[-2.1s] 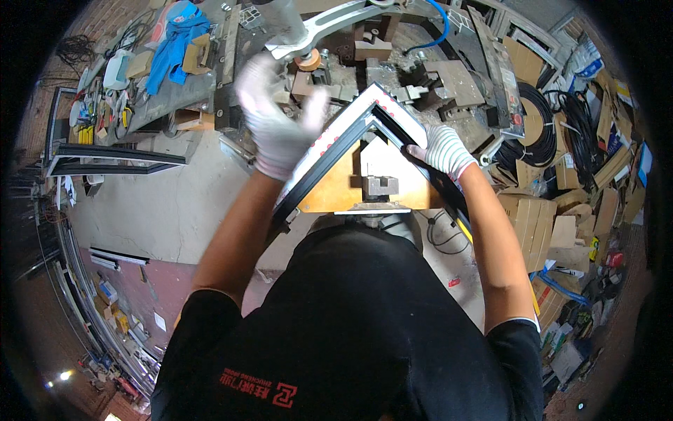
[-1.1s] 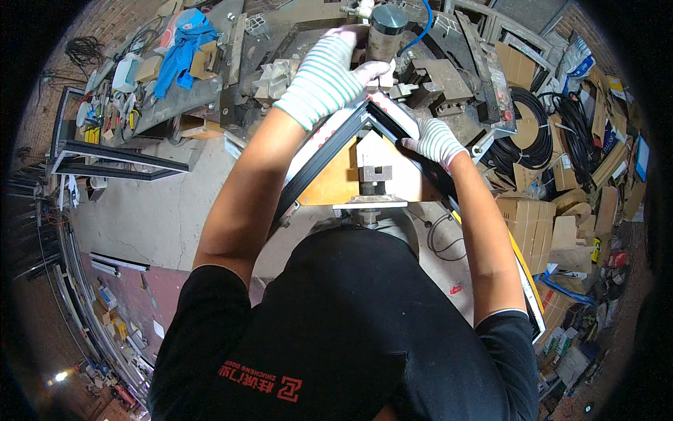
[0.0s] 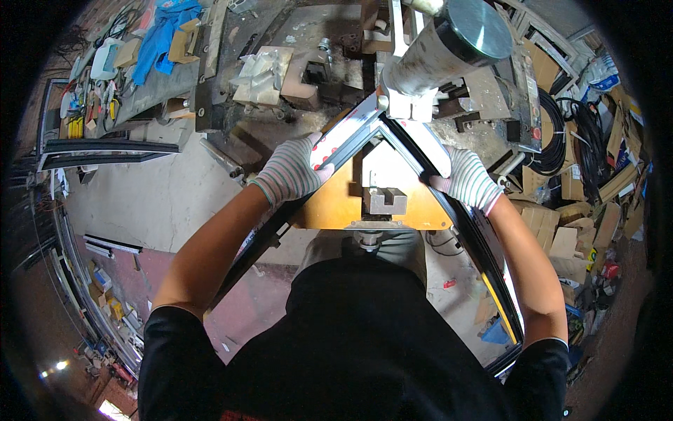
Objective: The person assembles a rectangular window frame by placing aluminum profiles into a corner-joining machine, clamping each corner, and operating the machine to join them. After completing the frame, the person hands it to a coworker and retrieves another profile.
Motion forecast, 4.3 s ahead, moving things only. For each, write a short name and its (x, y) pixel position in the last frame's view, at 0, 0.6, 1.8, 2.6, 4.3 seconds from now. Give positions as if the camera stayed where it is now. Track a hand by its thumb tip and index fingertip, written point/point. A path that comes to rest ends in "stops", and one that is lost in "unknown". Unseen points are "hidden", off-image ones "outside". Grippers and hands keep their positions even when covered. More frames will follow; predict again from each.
large rectangular aluminum window frame: (368, 122) (363, 121) (344, 134) (385, 121) (406, 119)
left hand: (330, 167)/(317, 138) (327, 166)/(312, 139) (323, 169)/(309, 141) (314, 169)/(305, 150) (341, 156)/(314, 140)
right hand: (429, 179)/(436, 160) (429, 180)/(434, 156) (427, 179)/(434, 162) (427, 178)/(427, 164) (431, 167)/(451, 150)

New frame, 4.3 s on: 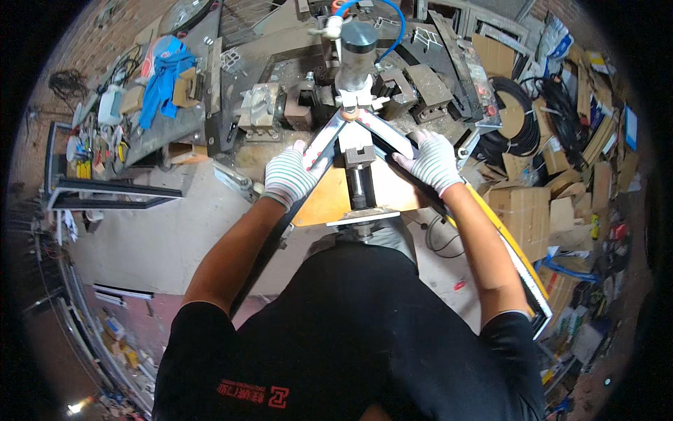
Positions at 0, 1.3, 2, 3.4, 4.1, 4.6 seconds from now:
large rectangular aluminum window frame: (370, 124) (354, 112) (414, 164) (469, 209) (439, 222) (406, 232)
left hand: (324, 163)/(302, 155) (292, 149)/(278, 137) (312, 170)/(290, 160) (291, 158)/(260, 164) (209, 245)/(196, 253) (174, 293)/(161, 300)
right hand: (398, 158)/(414, 142) (491, 242)/(512, 231) (505, 268)/(528, 265) (533, 336)/(528, 346) (543, 313)/(539, 321) (554, 284)/(554, 291)

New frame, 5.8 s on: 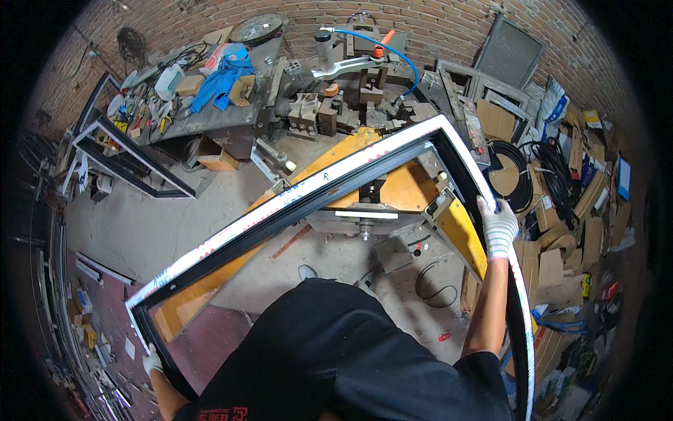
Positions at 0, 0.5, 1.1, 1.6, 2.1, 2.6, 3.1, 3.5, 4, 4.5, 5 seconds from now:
large rectangular aluminum window frame: (326, 187) (335, 164) (347, 156) (311, 181) (371, 134) (428, 190) (431, 192) (376, 135) (375, 129) (370, 132) (371, 141)
pneumatic clamp swing arm with cylinder: (326, 57) (326, 57) (326, 57) (326, 57) (326, 57) (326, 57) (326, 57) (326, 57) (326, 57) (341, 67) (385, 79)
left hand: (153, 341)/(145, 354) (166, 365)/(163, 382) (172, 363)/(176, 379) (176, 345)/(161, 343) (207, 305)/(181, 286) (195, 298)/(164, 275) (197, 298)/(167, 277) (208, 298)/(171, 276) (275, 182)/(251, 159) (349, 80)/(336, 74) (379, 100)/(373, 80)
right hand: (479, 200)/(496, 203) (435, 183)/(452, 184) (420, 177)/(436, 183) (424, 174)/(441, 176) (458, 237)/(478, 214) (490, 284)/(507, 273) (489, 282)/(505, 274) (493, 282)/(510, 272) (439, 210)/(454, 183) (408, 181)/(416, 155) (410, 180)/(417, 155)

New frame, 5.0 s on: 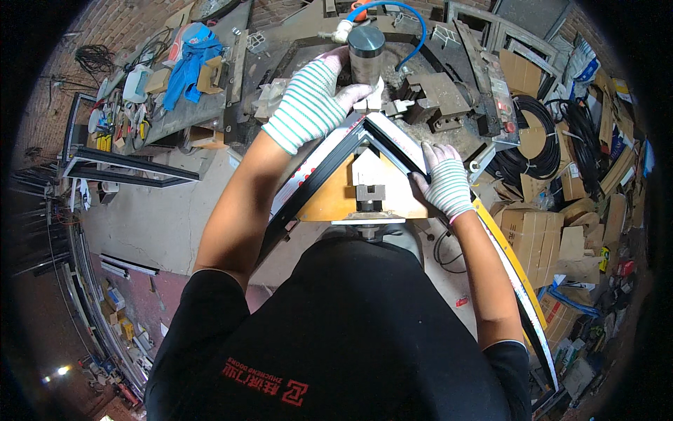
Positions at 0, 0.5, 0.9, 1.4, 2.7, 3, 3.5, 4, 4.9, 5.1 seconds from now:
left hand: (365, 89)/(353, 58) (370, 85)/(357, 57) (364, 90)/(352, 60) (334, 155)/(316, 130) (331, 168)/(318, 152) (328, 167)/(317, 152) (326, 169)/(313, 152) stops
right hand: (418, 175)/(427, 142) (418, 175)/(428, 144) (417, 176)/(429, 144) (415, 173)/(431, 161) (413, 177)/(417, 161) (412, 177)/(417, 160) (412, 178)/(413, 159) (410, 176)/(411, 159) stops

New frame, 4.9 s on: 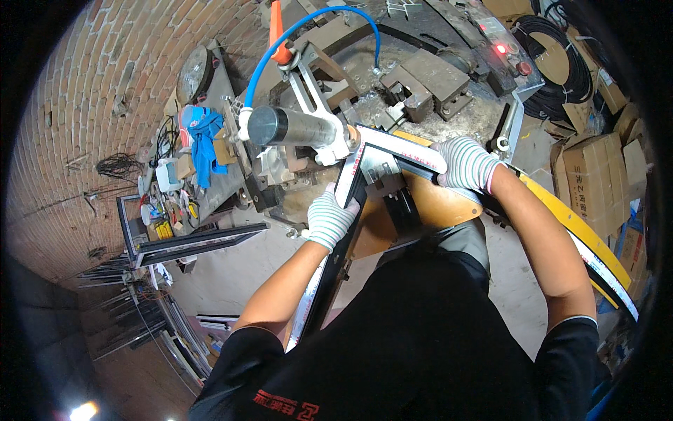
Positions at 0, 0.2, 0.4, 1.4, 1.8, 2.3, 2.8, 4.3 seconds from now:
large rectangular aluminum window frame: (374, 140) (379, 142) (379, 143) (378, 144) (378, 144) (382, 139) (391, 135) (375, 143)
left hand: (353, 200)/(339, 194) (354, 200)/(340, 193) (353, 201)/(340, 193) (353, 201)/(340, 194) (352, 201)/(340, 194) (358, 197)/(342, 192) (325, 168)/(315, 153) (358, 208)/(340, 203)
right hand: (440, 179)/(435, 160) (439, 179)/(434, 161) (439, 180)/(434, 159) (438, 179)/(435, 159) (439, 180)/(435, 159) (442, 176)/(439, 156) (439, 172)/(449, 145) (480, 90)/(479, 78)

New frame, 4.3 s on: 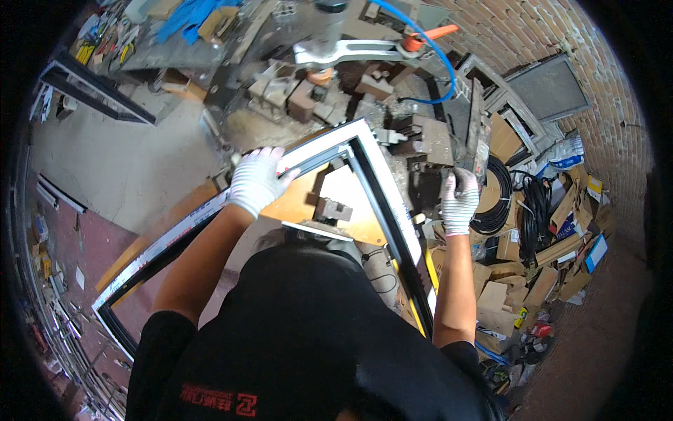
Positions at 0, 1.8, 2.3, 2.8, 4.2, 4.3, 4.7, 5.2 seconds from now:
large rectangular aluminum window frame: (352, 139) (177, 203) outside outside outside outside outside outside
left hand: (294, 172)/(279, 155) (307, 222)/(277, 176) unknown
right hand: (449, 176)/(455, 170) (283, 273)/(285, 217) (66, 242)/(64, 183) unknown

